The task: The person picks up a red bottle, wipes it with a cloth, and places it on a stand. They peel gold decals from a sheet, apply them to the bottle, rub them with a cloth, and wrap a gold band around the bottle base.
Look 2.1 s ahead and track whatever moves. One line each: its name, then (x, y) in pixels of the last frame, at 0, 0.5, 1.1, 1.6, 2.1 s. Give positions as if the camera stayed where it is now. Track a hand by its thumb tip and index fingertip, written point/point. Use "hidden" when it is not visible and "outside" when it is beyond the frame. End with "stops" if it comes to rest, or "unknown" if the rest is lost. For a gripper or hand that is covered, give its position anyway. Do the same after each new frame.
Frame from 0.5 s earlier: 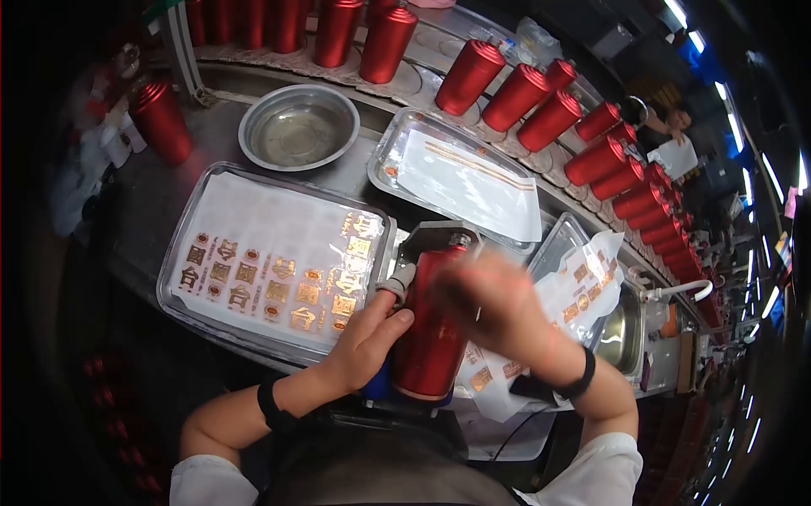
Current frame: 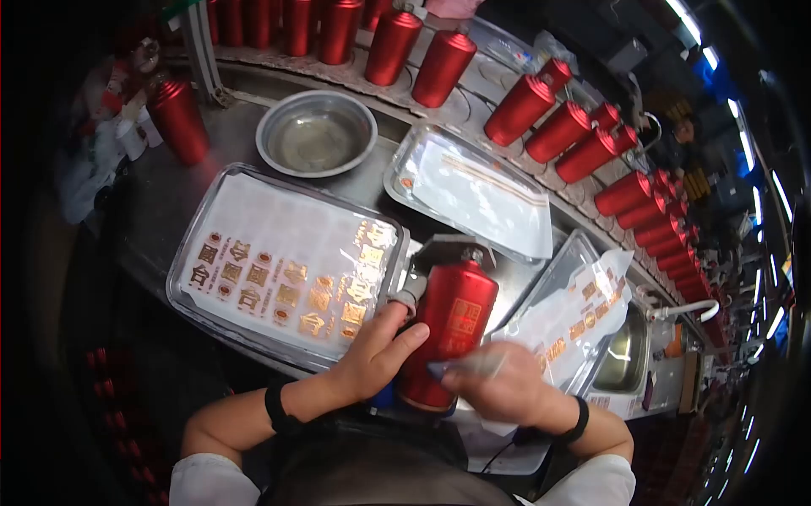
small dark blue squeegee: (446, 369) (468, 355) (492, 385) (496, 297) (466, 372)
left hand: (423, 330)/(418, 313) (431, 347)/(426, 289) (465, 362)/(478, 332) (407, 331)/(416, 287) (424, 304)/(432, 287)
right hand: (463, 354)/(461, 353) (471, 372)/(474, 368) (478, 388)/(489, 375) (487, 302)/(499, 291) (466, 386)/(473, 382)

